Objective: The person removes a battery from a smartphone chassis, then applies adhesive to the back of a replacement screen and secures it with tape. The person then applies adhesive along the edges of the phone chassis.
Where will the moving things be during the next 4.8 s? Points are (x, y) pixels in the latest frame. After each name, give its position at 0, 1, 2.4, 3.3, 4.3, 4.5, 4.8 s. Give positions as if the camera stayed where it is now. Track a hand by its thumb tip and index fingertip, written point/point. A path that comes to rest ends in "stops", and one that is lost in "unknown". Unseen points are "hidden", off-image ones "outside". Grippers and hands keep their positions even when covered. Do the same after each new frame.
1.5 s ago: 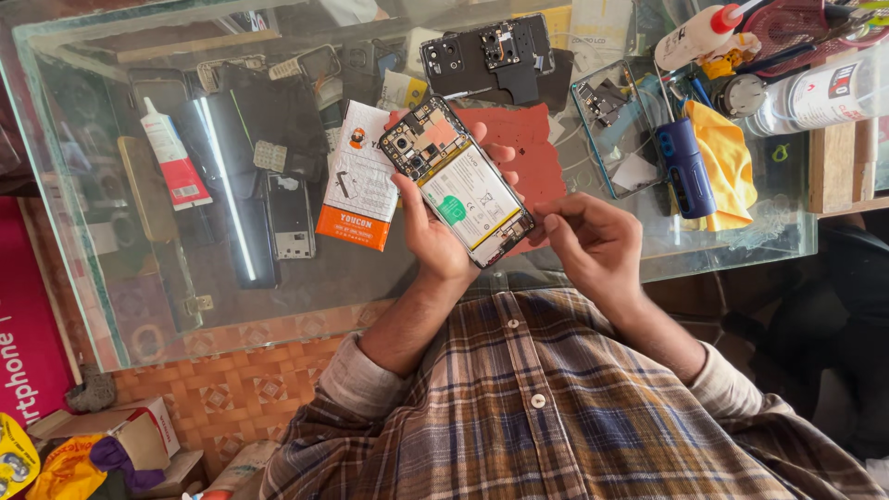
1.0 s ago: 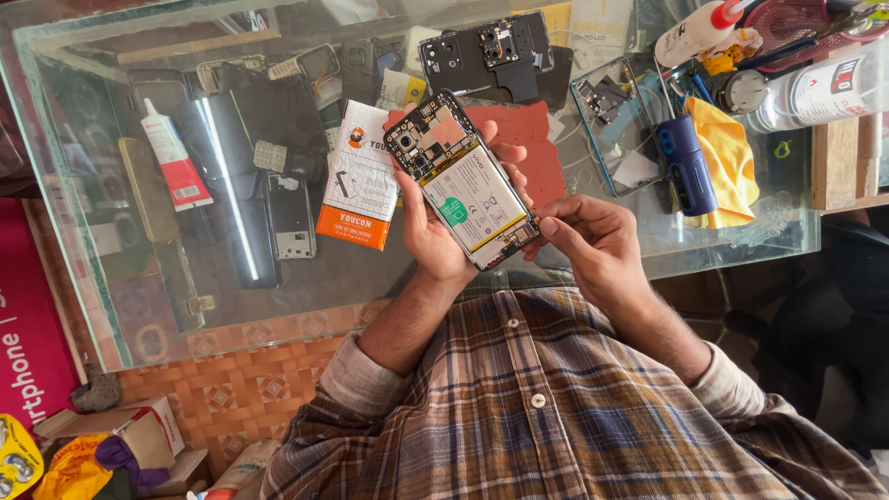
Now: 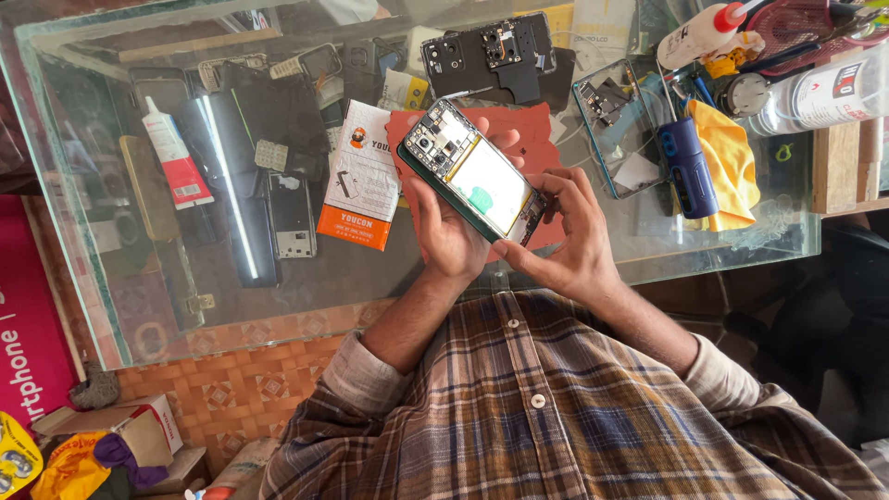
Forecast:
open phone chassis with battery: (472, 174) (461, 176) (279, 188) stops
teal-backed replacement screen: (447, 199) hidden (162, 274) (376, 200) (414, 203) stops
left hand: (405, 175)/(477, 125) (418, 170)/(434, 122) (68, 297)/(132, 219) (314, 184)/(394, 152) (354, 180)/(437, 157) stops
right hand: (501, 248)/(534, 178) (492, 249)/(537, 190) (291, 256)/(296, 182) (653, 106)/(654, 112) (637, 73)/(649, 88) (653, 71)/(657, 76) (752, 37)/(748, 38)

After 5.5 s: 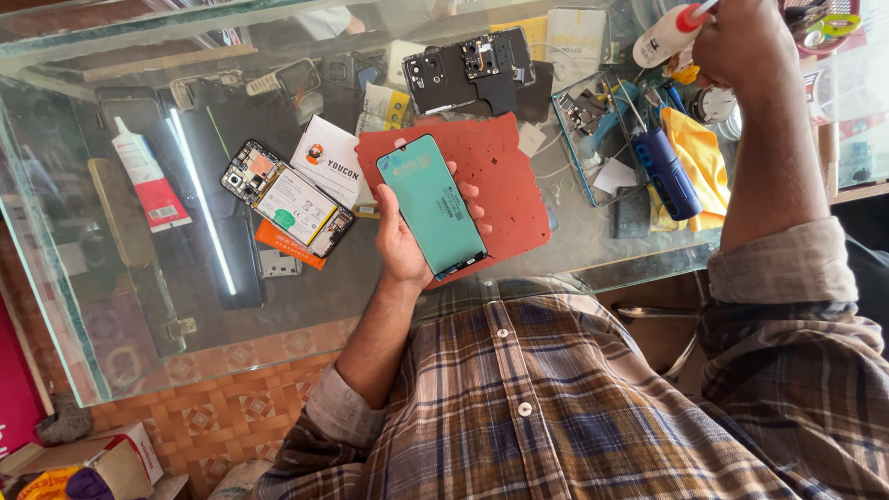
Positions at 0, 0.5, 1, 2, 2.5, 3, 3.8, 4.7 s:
teal-backed replacement screen: (431, 206) (437, 205) (436, 207) (451, 195) (449, 199) (447, 191) (473, 215) (510, 255)
left hand: (375, 186)/(451, 165) (381, 184)/(457, 165) (381, 187)/(457, 165) (390, 173)/(474, 153) (392, 176)/(472, 160) (396, 171)/(472, 150) (523, 249)/(463, 175) (491, 181)/(497, 171)
right hand: (696, 30)/(687, 13) (710, 32)/(709, 31) (669, 64)/(683, 40) (660, 84)/(689, 65) (686, 71)/(691, 43) (614, 148)/(615, 143) (525, 187)/(504, 185) (515, 199)/(530, 192)

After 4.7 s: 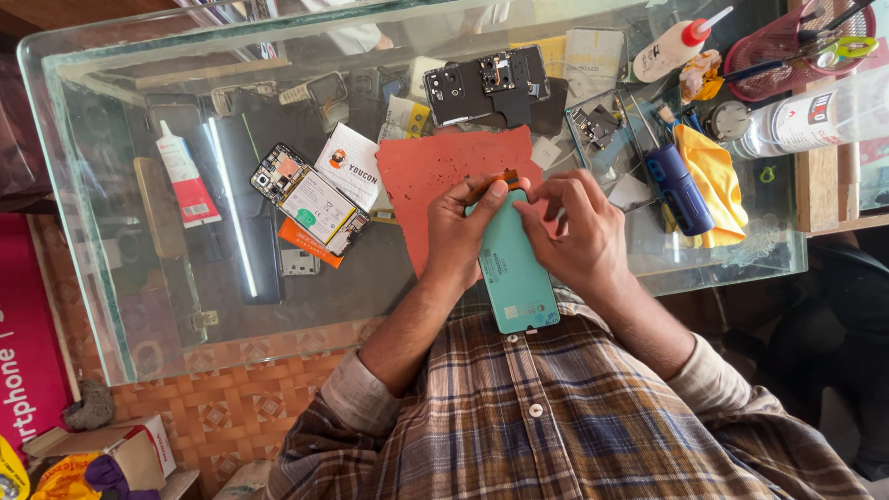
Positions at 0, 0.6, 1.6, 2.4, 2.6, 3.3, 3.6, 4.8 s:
teal-backed replacement screen: (515, 260) (514, 261) (524, 257) (527, 258) (529, 259) (543, 260) (540, 260) (512, 259)
left hand: (499, 188)/(506, 179) (499, 182)/(516, 180) (520, 189)/(535, 180) (531, 186)/(549, 185) (534, 188)/(549, 185) (548, 191)/(556, 190) (546, 192)/(554, 190) (473, 180)/(510, 191)
right hand: (521, 205)/(536, 199) (525, 190)/(536, 176) (544, 190)/(575, 165) (550, 194)/(591, 161) (552, 194)/(590, 163) (571, 194)/(606, 154) (566, 196)/(600, 157) (536, 262)/(542, 258)

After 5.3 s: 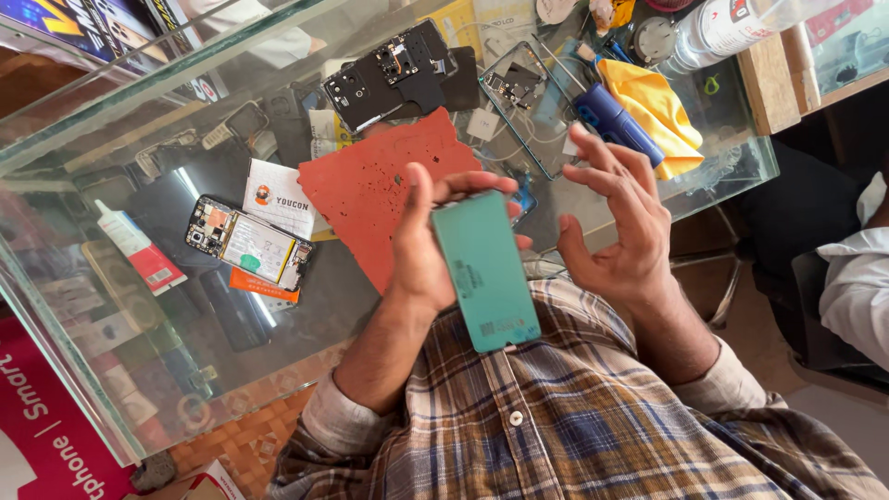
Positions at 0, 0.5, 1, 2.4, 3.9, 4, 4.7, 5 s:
teal-backed replacement screen: (485, 271) (512, 287) (509, 287) (503, 294) (263, 231) (239, 260) (325, 304) (308, 311)
red rubber work mat: (386, 192) (386, 192) (386, 192) (386, 192) (386, 192) (407, 206) (350, 237) (340, 258)
left hand: (406, 173)/(487, 181) (457, 175)/(541, 197) (501, 196)/(535, 195) (505, 224)/(510, 188) (192, 206)/(210, 197) (165, 238)/(180, 222) (269, 268)/(286, 246) (257, 278)/(281, 260)
right hand: (570, 214)/(574, 174) (525, 221)/(529, 199) (521, 229)/(517, 220) (547, 241)/(551, 180) (485, 256)/(522, 196) (465, 248)/(502, 198) (407, 344)/(395, 328) (395, 349)/(396, 339)

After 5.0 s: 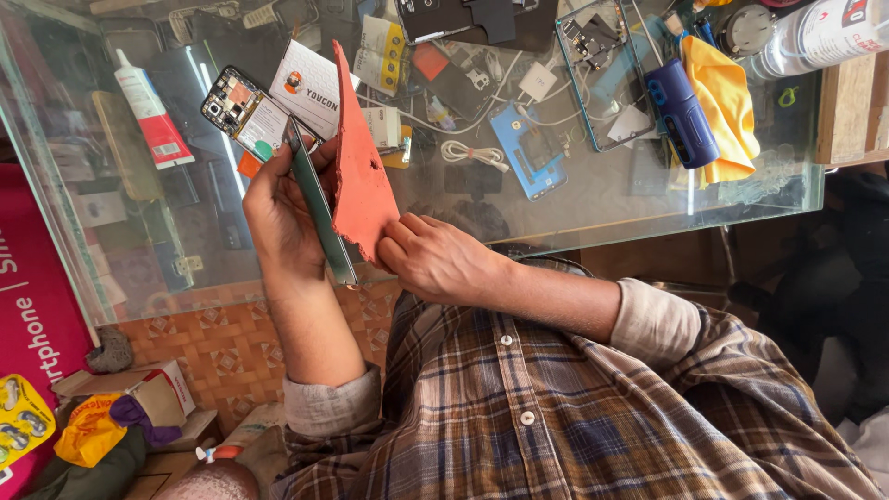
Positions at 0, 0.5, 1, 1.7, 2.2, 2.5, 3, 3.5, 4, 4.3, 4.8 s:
teal-backed replacement screen: (320, 201) (381, 191) (438, 180) (422, 182) (440, 149) (439, 152) (439, 159) (439, 163) (424, 154) (404, 149) (367, 114)
red rubber work mat: (360, 167) (421, 153) (445, 146) (434, 138) stops
roll of masking tape: hidden hidden hidden hidden hidden hidden hidden hidden hidden (601, 252) (481, 157)
left hand: (277, 152)/(306, 140) (349, 134)/(368, 125) (422, 124)/(424, 136) (414, 130)/(415, 144) (430, 116)/(429, 131) (429, 117)/(426, 134) (431, 119)/(430, 123) (435, 124)/(432, 115) (428, 125)/(413, 108) (416, 121)/(405, 92) (444, 159)/(438, 98)
right hand: (396, 264)/(400, 254) (462, 235)/(474, 221) (516, 196)/(528, 186) (596, 199)/(608, 163) (547, 25)/outside (578, 11)/outside (505, 131)/(534, 64) (465, 35)/outside (518, 202)/(504, 172) (616, 283)/(598, 272) (516, 148)/(514, 106)

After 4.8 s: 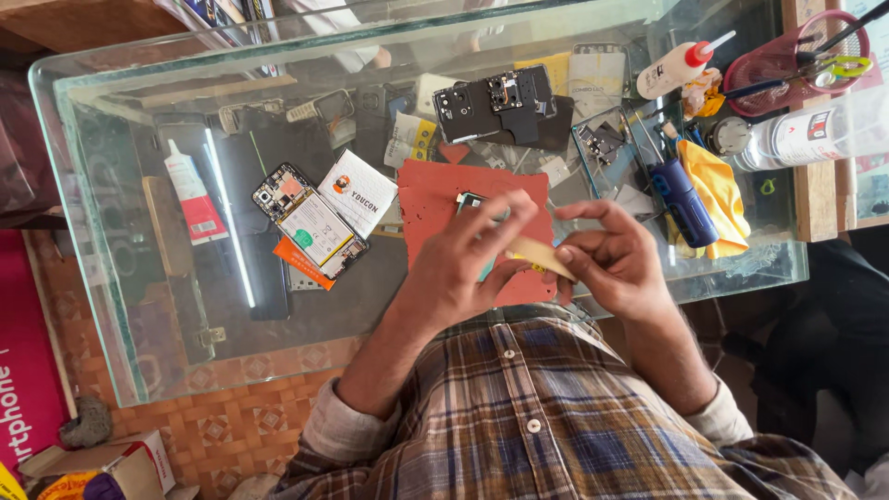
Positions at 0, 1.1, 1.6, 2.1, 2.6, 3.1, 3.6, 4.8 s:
roll of masking tape: (542, 257) (556, 285) (514, 235) (500, 238) (503, 234) stops
left hand: (513, 261)/(511, 215) (540, 312)/(537, 272) (531, 286)/(520, 275) (529, 282)/(523, 270) (529, 277)/(523, 265) (530, 276)/(523, 264) (528, 275)/(530, 258) (534, 264)/(528, 245)
right hand: (568, 248)/(563, 213) (558, 246)/(545, 230) (551, 257)/(563, 238) (544, 262)/(551, 256) (538, 262)/(551, 243) (544, 261)/(555, 250) (550, 251)/(558, 238) (542, 241)/(556, 232)

